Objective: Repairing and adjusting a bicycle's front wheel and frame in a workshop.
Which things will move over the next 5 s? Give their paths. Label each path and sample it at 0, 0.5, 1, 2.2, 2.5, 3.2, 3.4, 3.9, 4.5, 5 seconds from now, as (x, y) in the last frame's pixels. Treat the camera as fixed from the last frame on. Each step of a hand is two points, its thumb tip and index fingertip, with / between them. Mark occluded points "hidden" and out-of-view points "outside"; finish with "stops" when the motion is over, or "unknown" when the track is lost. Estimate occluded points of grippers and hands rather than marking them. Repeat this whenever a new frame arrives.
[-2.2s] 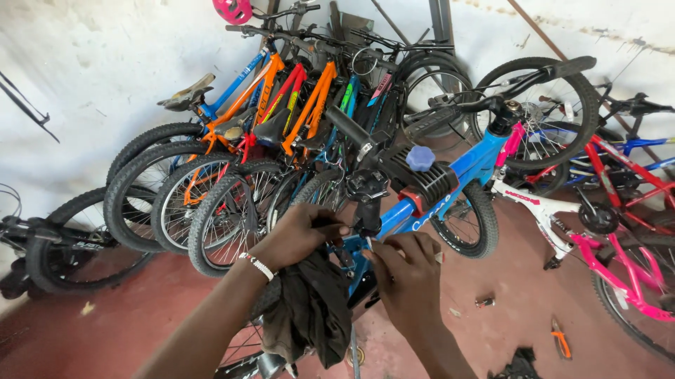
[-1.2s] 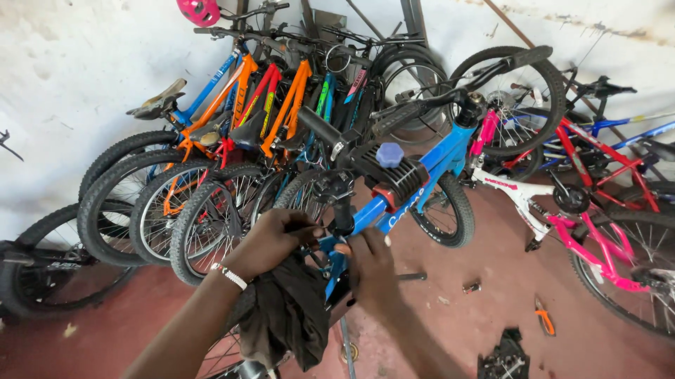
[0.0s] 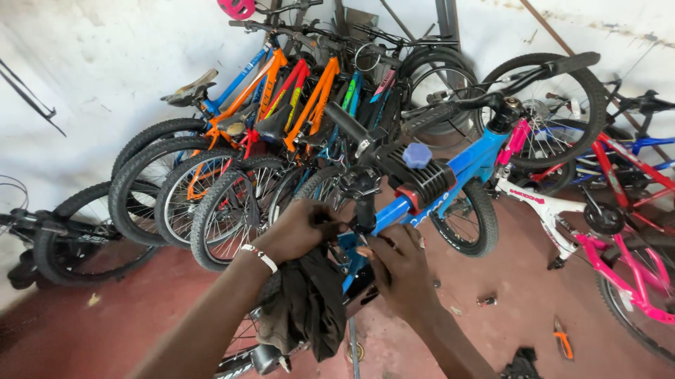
black cleaning rag: (304, 305) (304, 305) (304, 305) (424, 293) (492, 270) (549, 209) (543, 174) (537, 151) (534, 211) (571, 205)
blue Forme kids' bicycle: (430, 200) (430, 200) (430, 200) (430, 200) (430, 200) (430, 200) (430, 200) (430, 200) (456, 183) (499, 175)
left hand: (346, 228)/(339, 232) (345, 231)/(343, 231) (344, 230)/(344, 229) (410, 228)/(414, 235) (512, 266)/(490, 255) (489, 175)/(488, 164) (487, 140)/(470, 135) (545, 99)/(518, 111) (533, 127)/(524, 129) (621, 165)/(572, 165)
right hand: (370, 248)/(367, 243) (364, 243)/(370, 238) (364, 243)/(375, 238) (432, 260)/(408, 262) (525, 256)/(502, 253) (632, 174)/(624, 199) (627, 142)/(625, 164) (529, 124)/(528, 143) (541, 174)/(512, 183) (552, 194)/(552, 200)

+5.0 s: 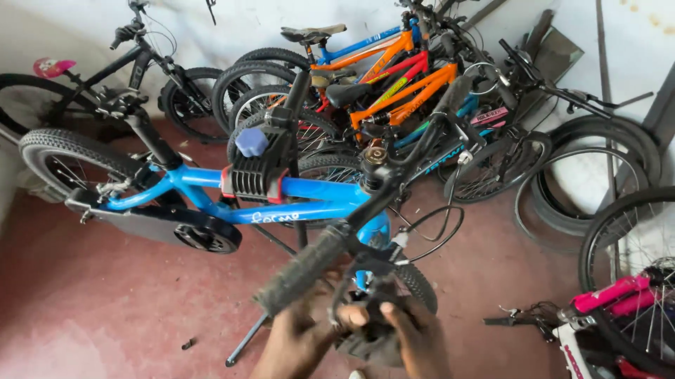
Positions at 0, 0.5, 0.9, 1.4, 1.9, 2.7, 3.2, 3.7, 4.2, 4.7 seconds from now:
black cleaning rag: (371, 328) (358, 327) (336, 272) (319, 321) (350, 324) (340, 373) outside (408, 352) (410, 259) (339, 358)
small silver tool: hidden hidden hidden hidden hidden (364, 330) (349, 323) (338, 311) (298, 271) (319, 308)
left hand: (367, 306)/(354, 266) (251, 238)/(296, 240) (328, 268)/(329, 244) (308, 320)/(310, 318) (356, 275)/(340, 261) (353, 342)/(355, 350) (339, 329)/(348, 343) (342, 325)/(345, 323) (306, 295)/(309, 291) (337, 308)/(337, 309)
right hand: (387, 307)/(389, 317) (378, 293)/(387, 279) (342, 257)/(346, 238) (317, 318)/(328, 325) (369, 301)/(365, 305) (359, 357)/(344, 332) (419, 375)/outside (418, 314)/(414, 311) (425, 244)/(443, 241) (356, 318)/(362, 319)

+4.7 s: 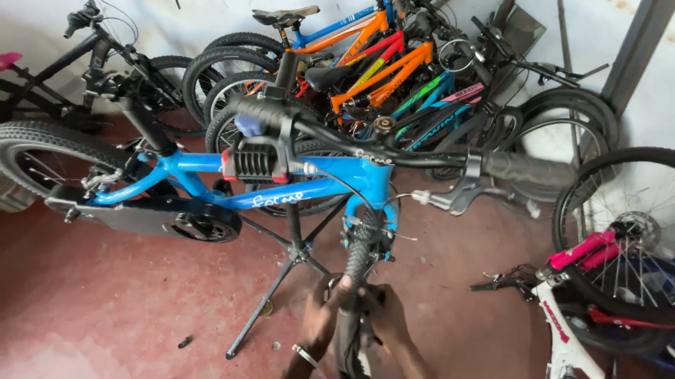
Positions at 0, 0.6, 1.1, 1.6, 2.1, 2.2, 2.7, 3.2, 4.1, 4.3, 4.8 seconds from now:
black cleaning rag: (352, 332) (355, 316) (358, 314) (346, 323) (379, 316) (375, 327) (358, 307) (354, 293) (349, 321) (346, 326) (359, 296)
small silver tool: (332, 284) hidden hidden (338, 254) (333, 267) (332, 270) (325, 297) (325, 295) hidden hidden hidden
left hand: (350, 281)/(348, 284) (357, 290)/(341, 279) (359, 285)/(344, 282) (364, 258)/(352, 249) (360, 283)/(341, 274) (363, 271)/(344, 261) (356, 297)/(341, 284) (353, 293)/(341, 282) (360, 297)/(340, 287) (364, 291)/(343, 287) (369, 285)/(347, 286)
right hand: (364, 292)/(369, 293) (359, 304)/(363, 298) (362, 294)/(365, 285) (360, 309)/(361, 298) (360, 306)/(359, 295) (358, 312)/(359, 300) (371, 298)/(367, 291) (355, 295)/(360, 287) (358, 318)/(358, 304) (363, 300)/(363, 292) (363, 302)/(363, 290)

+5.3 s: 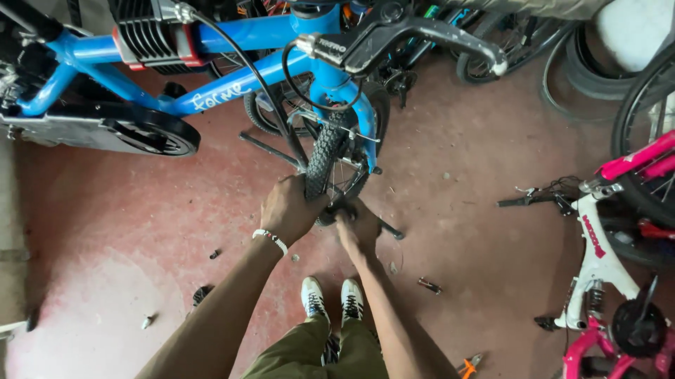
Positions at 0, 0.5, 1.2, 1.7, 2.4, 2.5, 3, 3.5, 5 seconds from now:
black cleaning rag: (344, 213) (355, 186) (350, 213) (375, 218) (360, 169) (358, 156) (376, 193) (397, 172) (368, 243)
blue Forme kids' bicycle: (219, 84) (218, 84) (220, 85) (216, 83) (218, 83) (217, 83) (214, 83) (215, 84) (186, 87)
left hand: (334, 199)/(309, 202) (335, 199)/(311, 195) (339, 182)/(319, 179) (339, 186)/(316, 187) (338, 192)/(315, 192) (341, 192)/(317, 192) (340, 178)/(316, 182) (336, 177)/(319, 182) outside
right hand: (341, 211)/(345, 205) (352, 201)/(343, 179) (340, 165)/(349, 182) (342, 186)/(340, 179) (348, 196)/(345, 169) (348, 180)/(343, 174) (377, 189)/(379, 173) (365, 157)/(360, 152) (299, 86)/(308, 64)

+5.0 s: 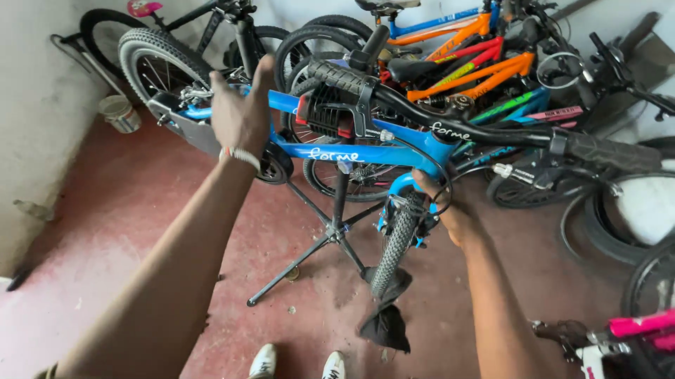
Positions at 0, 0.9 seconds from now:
blue Forme kids' bicycle: (335, 147) (274, 132)
left hand: (271, 64)/(226, 77) (254, 55)/(256, 49)
right hand: (417, 174)/(423, 161) (296, 194)/(305, 196)

